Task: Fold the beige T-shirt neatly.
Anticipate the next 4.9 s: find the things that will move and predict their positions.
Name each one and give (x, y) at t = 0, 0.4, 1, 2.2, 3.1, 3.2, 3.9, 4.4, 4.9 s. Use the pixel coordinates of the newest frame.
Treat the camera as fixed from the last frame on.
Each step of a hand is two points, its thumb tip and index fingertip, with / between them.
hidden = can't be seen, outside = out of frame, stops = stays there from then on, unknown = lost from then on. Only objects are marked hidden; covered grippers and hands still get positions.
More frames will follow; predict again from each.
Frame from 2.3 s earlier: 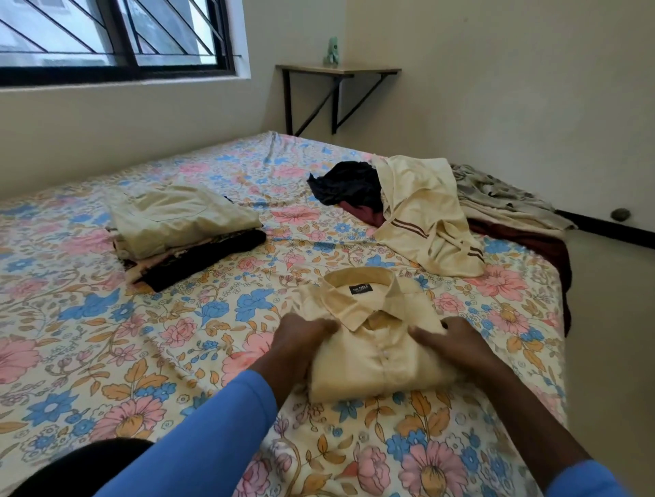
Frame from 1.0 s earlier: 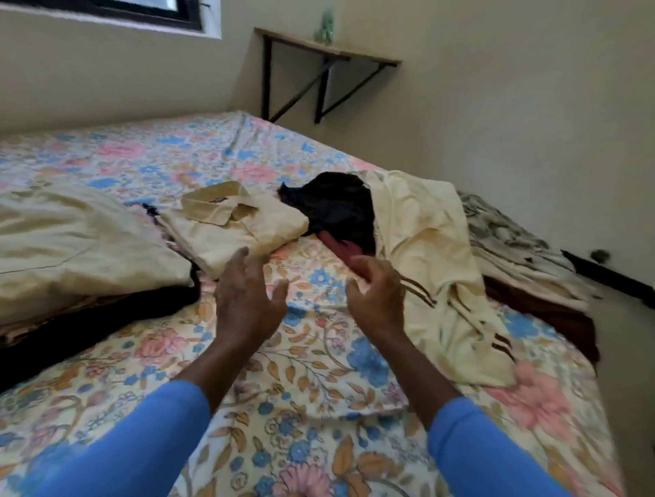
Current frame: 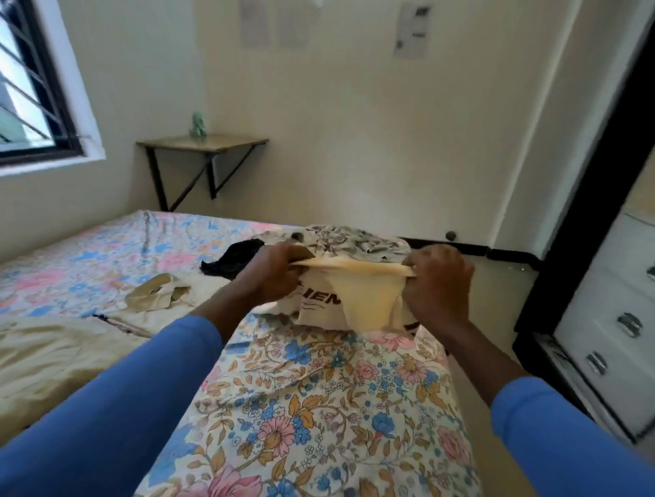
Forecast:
beige printed T-shirt: (353, 295) (341, 305) (408, 367) (419, 467) (400, 486) (400, 480) (348, 297) (336, 416) (345, 366)
left hand: (302, 265)/(314, 265) (285, 105)/(234, 120) (332, 235)/(331, 219) (351, 426)/(358, 396) (345, 414)/(340, 410) (352, 409)/(342, 392) (256, 264)/(268, 260) (287, 458)/(260, 472) (330, 379)/(303, 355)
right hand: (418, 282)/(407, 267) (572, 145)/(576, 136) (539, 238)/(538, 249) (334, 383)/(339, 377) (340, 341)/(366, 357) (343, 320)/(364, 337) (476, 179)/(491, 156) (414, 390)/(415, 372) (433, 325)/(421, 319)

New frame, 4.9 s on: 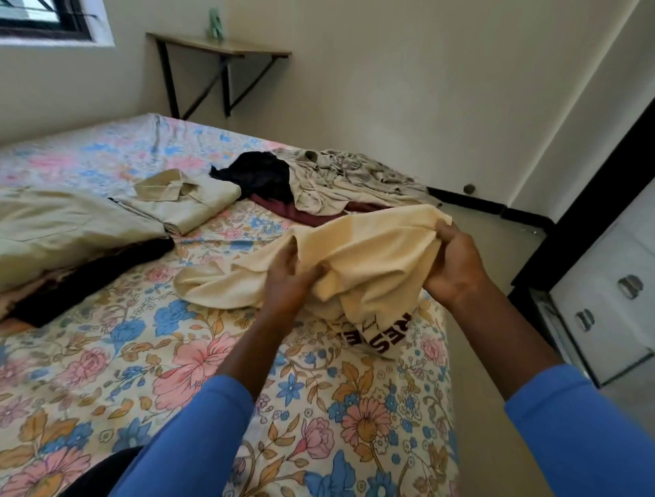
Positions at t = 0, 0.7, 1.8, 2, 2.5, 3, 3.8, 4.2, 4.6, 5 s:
beige printed T-shirt: (343, 272) (345, 275) (386, 263) (401, 212) (403, 247) (317, 306) (303, 316) (298, 311) (300, 304) (312, 299)
left hand: (328, 262)/(305, 245) (278, 230)/(284, 214) (283, 21)/(290, 16) outside (213, 169)/(209, 184) (215, 297)/(196, 295) (235, 268)/(221, 273) (223, 273)/(200, 287) (208, 270)/(176, 275) (258, 297)/(247, 289)
right hand: (437, 226)/(426, 218) (442, 216)/(446, 216) (522, 163)/(530, 89) (564, 77)/outside (415, 299)/(405, 274) (324, 358)/(329, 368) (319, 210)/(321, 214) (317, 209)/(314, 210) (288, 204)/(293, 195) (317, 318)/(328, 337)

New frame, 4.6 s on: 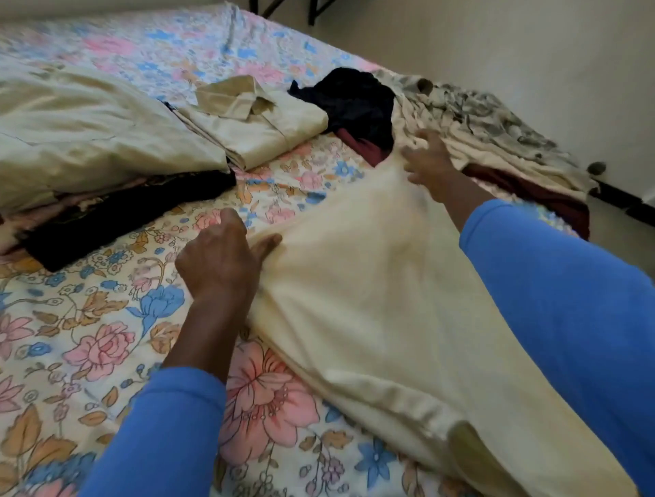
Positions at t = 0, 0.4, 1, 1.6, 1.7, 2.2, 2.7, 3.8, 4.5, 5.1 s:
beige printed T-shirt: (394, 313) (445, 340) (478, 391) (459, 376) (459, 377) (487, 385) (489, 317) (524, 353) (537, 355) (552, 371)
left hand: (277, 236)/(234, 233) (344, 298)/(330, 281) (281, 336)/(264, 293) (228, 298)/(201, 270) (224, 294)/(194, 268) (246, 250)/(220, 251) (354, 213)/(327, 211) (492, 468)/(533, 439) (544, 474)/(595, 454) (598, 490)/(555, 459)
right hand: (398, 156)/(407, 143) (451, 379)/(460, 411) (424, 489)/(449, 469) outside outside outside/(486, 473) (532, 368)/(533, 350) outside outside outside

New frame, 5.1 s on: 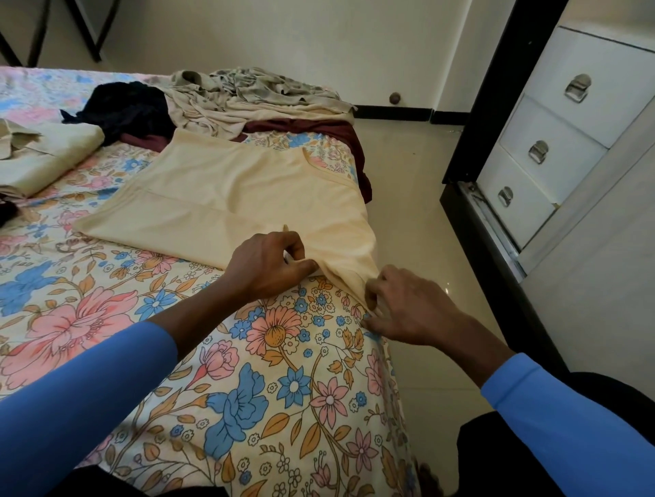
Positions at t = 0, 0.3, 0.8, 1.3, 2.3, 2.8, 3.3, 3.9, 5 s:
beige printed T-shirt: (246, 205) (248, 206) (250, 208) (252, 206) (262, 221) (230, 220) (235, 224) (221, 221) (206, 219)
left hand: (315, 261)/(298, 261) (315, 256)/(296, 264) (311, 292)/(304, 258) (313, 283)/(315, 258) (230, 158)/(245, 132) (156, 154)/(166, 153) (138, 193)/(129, 187) (144, 174)/(122, 189) (123, 189)/(125, 182)
right hand: (357, 316)/(369, 297) (382, 328)/(385, 312) (412, 291)/(420, 298) (380, 291)/(376, 287) (296, 158)/(311, 151) (286, 187)/(285, 181) (272, 226)/(274, 222) (233, 208)/(250, 197) (160, 135)/(149, 131)

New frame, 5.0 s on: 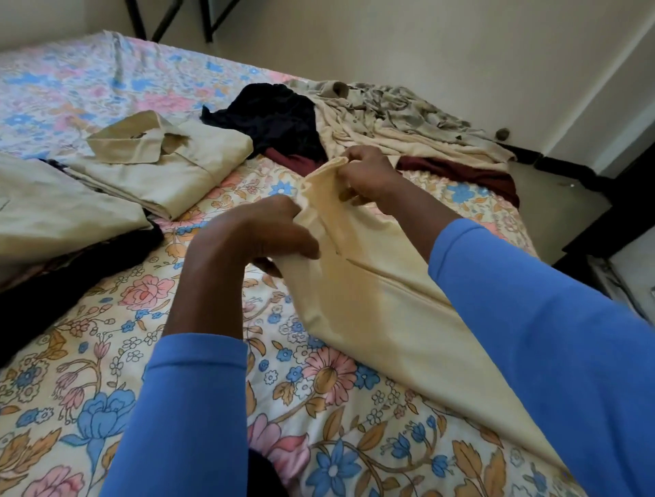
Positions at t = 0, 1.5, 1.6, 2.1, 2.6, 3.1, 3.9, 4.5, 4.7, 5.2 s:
beige printed T-shirt: (394, 307) (435, 331) (408, 311) (401, 305) (408, 320) (413, 314) (429, 314) (431, 322) (443, 325) (437, 315)
left hand: (313, 254)/(309, 239) (379, 292)/(373, 279) (351, 272)/(347, 256) (381, 257)/(361, 221) (438, 268)/(438, 240) (442, 265)/(447, 251) (519, 323)/(486, 285) (524, 430)/(501, 351) (468, 297)/(426, 254) (441, 348)/(416, 298)
right hand: (345, 176)/(335, 169) (390, 221)/(396, 216) (365, 197)/(373, 189) (403, 221)/(401, 212) (529, 257)/(531, 253) (571, 302)/(565, 296) (572, 301)/(560, 293) (607, 388)/(603, 373) (565, 381)/(556, 355) (427, 252)/(425, 263)

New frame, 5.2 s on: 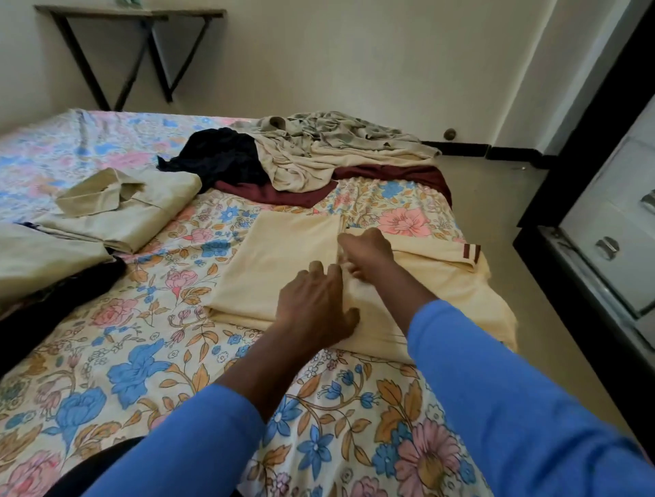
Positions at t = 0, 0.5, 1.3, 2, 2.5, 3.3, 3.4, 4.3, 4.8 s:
beige printed T-shirt: (358, 287) (344, 285) (351, 287) (432, 287) (447, 301) (408, 269) (391, 309) (371, 301) (379, 307)
left hand: (359, 310)/(335, 275) (322, 286)/(314, 277) (263, 272)/(236, 265) (468, 250)/(459, 251) (538, 395)/(516, 312) (361, 223)/(358, 225) (334, 262)/(324, 261) (303, 247)/(291, 242) (307, 247)/(297, 245)
right hand: (343, 238)/(349, 249) (335, 228)/(342, 229) (333, 266)/(346, 240) (496, 305)/(499, 315) (503, 311)/(497, 314) (494, 224)/(506, 217) (459, 229)/(466, 233) (434, 294)/(440, 294) (449, 271)/(465, 302)

